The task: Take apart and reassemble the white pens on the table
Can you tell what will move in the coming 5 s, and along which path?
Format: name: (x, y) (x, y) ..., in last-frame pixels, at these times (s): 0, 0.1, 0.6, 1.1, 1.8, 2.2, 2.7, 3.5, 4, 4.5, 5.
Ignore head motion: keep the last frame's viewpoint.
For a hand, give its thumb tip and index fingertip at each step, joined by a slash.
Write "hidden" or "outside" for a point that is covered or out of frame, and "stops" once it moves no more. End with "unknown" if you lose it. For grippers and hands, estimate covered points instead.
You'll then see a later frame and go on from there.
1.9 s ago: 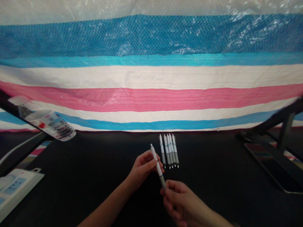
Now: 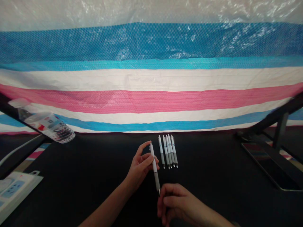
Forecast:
white pen with gray grip: (155, 168) (156, 170) (153, 167) (158, 156) stops
white pen with gray grip: (161, 151) (161, 151) (161, 151) (163, 152) (181, 165) (168, 173) (158, 177) (157, 174) stops
left hand: (155, 156)/(151, 143) (155, 157)/(151, 144) (154, 153)/(149, 142) (158, 146)/(155, 136) (157, 168)/(157, 159) (156, 164)/(153, 155) (153, 161)/(154, 158) (154, 160)/(155, 160) (152, 160)/(154, 158) stops
right hand: (161, 202)/(161, 203) (162, 202)/(162, 203) (168, 185)/(165, 190) (164, 175)/(159, 174) (189, 172)/(186, 171) (186, 178)/(188, 182) (166, 191)/(153, 200) (164, 189)/(158, 194) (164, 188)/(159, 190) stops

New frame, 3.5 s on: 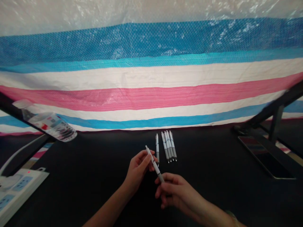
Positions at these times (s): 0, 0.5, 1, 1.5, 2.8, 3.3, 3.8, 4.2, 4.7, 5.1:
right hand: (162, 179)/(156, 185) (162, 178)/(158, 181) (162, 180)/(160, 182) (162, 179)/(159, 182) (160, 189)/(165, 186) (161, 181)/(161, 189) (162, 177)/(163, 184) (162, 176)/(162, 184) (163, 173)/(160, 184) (165, 173)/(165, 188)

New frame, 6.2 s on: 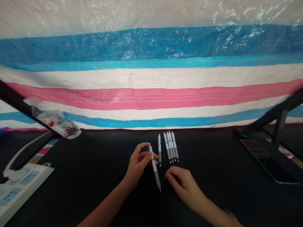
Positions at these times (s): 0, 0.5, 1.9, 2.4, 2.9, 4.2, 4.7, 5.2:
white pen with gray grip: (155, 168) (154, 169) (156, 148) stops
white pen with gray grip: (167, 148) (167, 148) (168, 152) (181, 154) (166, 167) (163, 174) stops
left hand: (153, 152)/(149, 145) (152, 152)/(150, 145) (161, 166)/(166, 161) (160, 164)/(156, 149) (154, 167)/(149, 156) (148, 173)/(148, 176) stops
right hand: (166, 174)/(166, 183) (167, 174)/(166, 183) (167, 171)/(164, 173) (195, 158)/(199, 161) (181, 163)/(175, 167) (180, 170)/(180, 182) (181, 169)/(182, 185) (180, 170)/(178, 182)

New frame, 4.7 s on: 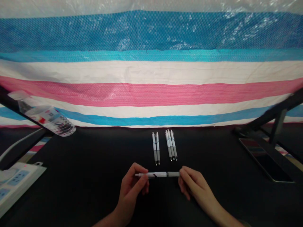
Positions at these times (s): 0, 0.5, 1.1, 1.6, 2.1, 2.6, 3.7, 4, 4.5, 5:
white pen with gray grip: (161, 175) (161, 174) (153, 168) (158, 170) (162, 172) (162, 175) stops
left hand: (145, 174)/(146, 176) (145, 173)/(145, 174) (139, 167)/(140, 169) (141, 169)/(141, 170) (150, 172)/(147, 173) (151, 172)/(147, 173) (150, 174)/(147, 175) (149, 174)/(147, 175) (148, 172)/(146, 174) (151, 175)/(149, 173)
right hand: (179, 169)/(180, 185) (178, 170)/(177, 181) (190, 167)/(193, 170) (186, 170)/(187, 173) (178, 175)/(175, 174) (176, 178)/(174, 181) (178, 178)/(175, 178) (178, 176)/(174, 174) (177, 176)/(176, 185) (178, 174)/(186, 197)

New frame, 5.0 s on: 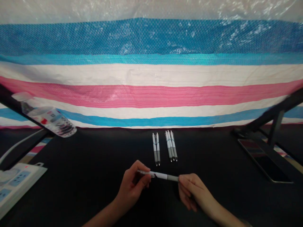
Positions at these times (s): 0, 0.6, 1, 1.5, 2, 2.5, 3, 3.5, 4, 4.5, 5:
white pen with gray grip: (162, 176) (161, 175) (152, 170) (151, 175) (151, 176) (151, 175) (152, 154) (154, 152) (153, 150) (151, 149) (151, 149)
white pen with gray grip: (169, 146) (169, 146) (169, 146) (169, 146) (169, 146) (169, 146) (169, 146) (169, 146) (169, 158) (186, 174) (167, 184)
left hand: (152, 175)/(149, 174) (152, 172)/(150, 168) (150, 161)/(149, 155) (152, 162)/(147, 149) (151, 161)/(146, 150) (150, 160)/(145, 150) (155, 144)/(150, 135) (154, 158)/(155, 146) (153, 166)/(159, 153) (160, 182)/(159, 164) (153, 179)/(149, 183)
right hand: (178, 175)/(186, 197) (176, 173)/(184, 201) (169, 183)/(164, 195) (168, 184)/(165, 195) (166, 187)/(164, 197) (166, 188)/(165, 198) (171, 183)/(167, 186) (171, 169)/(163, 162) (170, 180)/(167, 181) (200, 177)/(202, 181) (174, 181)/(168, 187)

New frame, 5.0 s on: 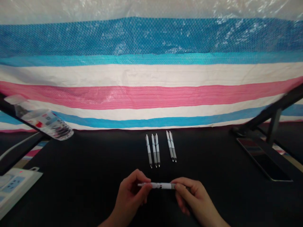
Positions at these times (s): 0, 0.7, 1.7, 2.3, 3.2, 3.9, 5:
white pen with gray grip: (165, 186) (163, 182) (161, 180) (160, 177) (160, 181) stops
left hand: (151, 182)/(147, 185) (147, 180)/(145, 182) (145, 179)/(143, 181) (142, 175)/(140, 179) (144, 175)/(142, 180) (144, 176)/(142, 180) (146, 176)/(145, 180)
right hand: (173, 183)/(167, 189) (174, 180)/(174, 188) (179, 174)/(179, 192) (181, 177)/(181, 180) (178, 183)/(177, 182) (175, 182)/(174, 188) (176, 180)/(178, 195)

